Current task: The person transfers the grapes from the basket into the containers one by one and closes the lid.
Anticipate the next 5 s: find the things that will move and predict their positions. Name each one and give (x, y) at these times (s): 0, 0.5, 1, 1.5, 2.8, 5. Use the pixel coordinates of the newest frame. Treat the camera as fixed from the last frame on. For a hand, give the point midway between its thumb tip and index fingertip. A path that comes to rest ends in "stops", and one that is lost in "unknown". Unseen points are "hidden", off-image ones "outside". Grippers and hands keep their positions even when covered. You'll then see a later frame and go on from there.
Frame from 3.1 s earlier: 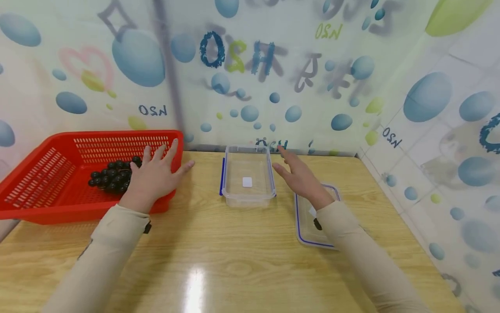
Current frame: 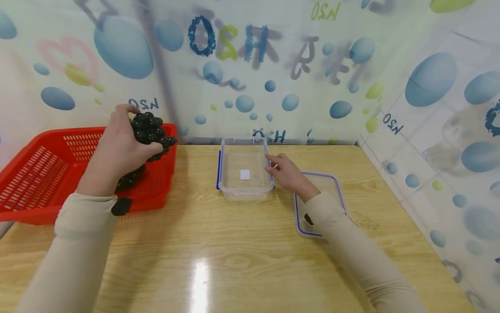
small bunch of dark grapes: (151, 135) (221, 138) (244, 152) (247, 158) (245, 152) (245, 152)
large bunch of dark grapes: (125, 177) (125, 177) (125, 177) (125, 177) (125, 177) (118, 158)
left hand: (144, 127) (214, 137) (241, 150) (242, 153) (203, 128) (121, 152)

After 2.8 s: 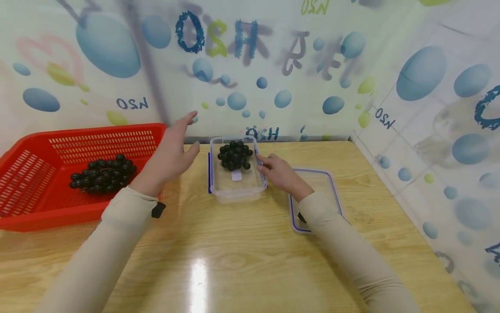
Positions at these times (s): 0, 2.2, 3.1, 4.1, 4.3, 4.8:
large bunch of dark grapes: (104, 176) (106, 160) (201, 145) (241, 174) stops
left hand: (193, 127) (109, 154) (199, 143) (241, 172) (242, 176) (251, 171)

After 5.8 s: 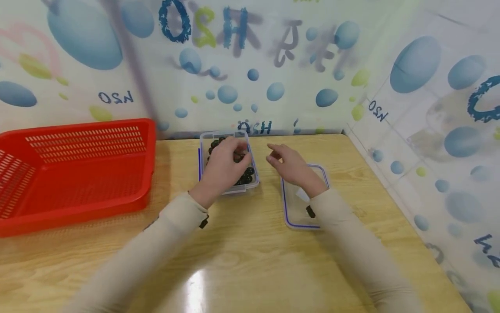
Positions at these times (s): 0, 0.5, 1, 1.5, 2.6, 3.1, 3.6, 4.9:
clear plastic lid with blue seal: (307, 197) (310, 196) (310, 197) (305, 166) (222, 128) (233, 127) (227, 149) (227, 159)
left hand: (247, 152) (277, 195) (276, 202) (268, 165) (187, 132) (187, 123) (195, 140) (197, 152)
right hand: (263, 151) (328, 182) (330, 192) (325, 160) (248, 128) (256, 120) (251, 136) (249, 154)

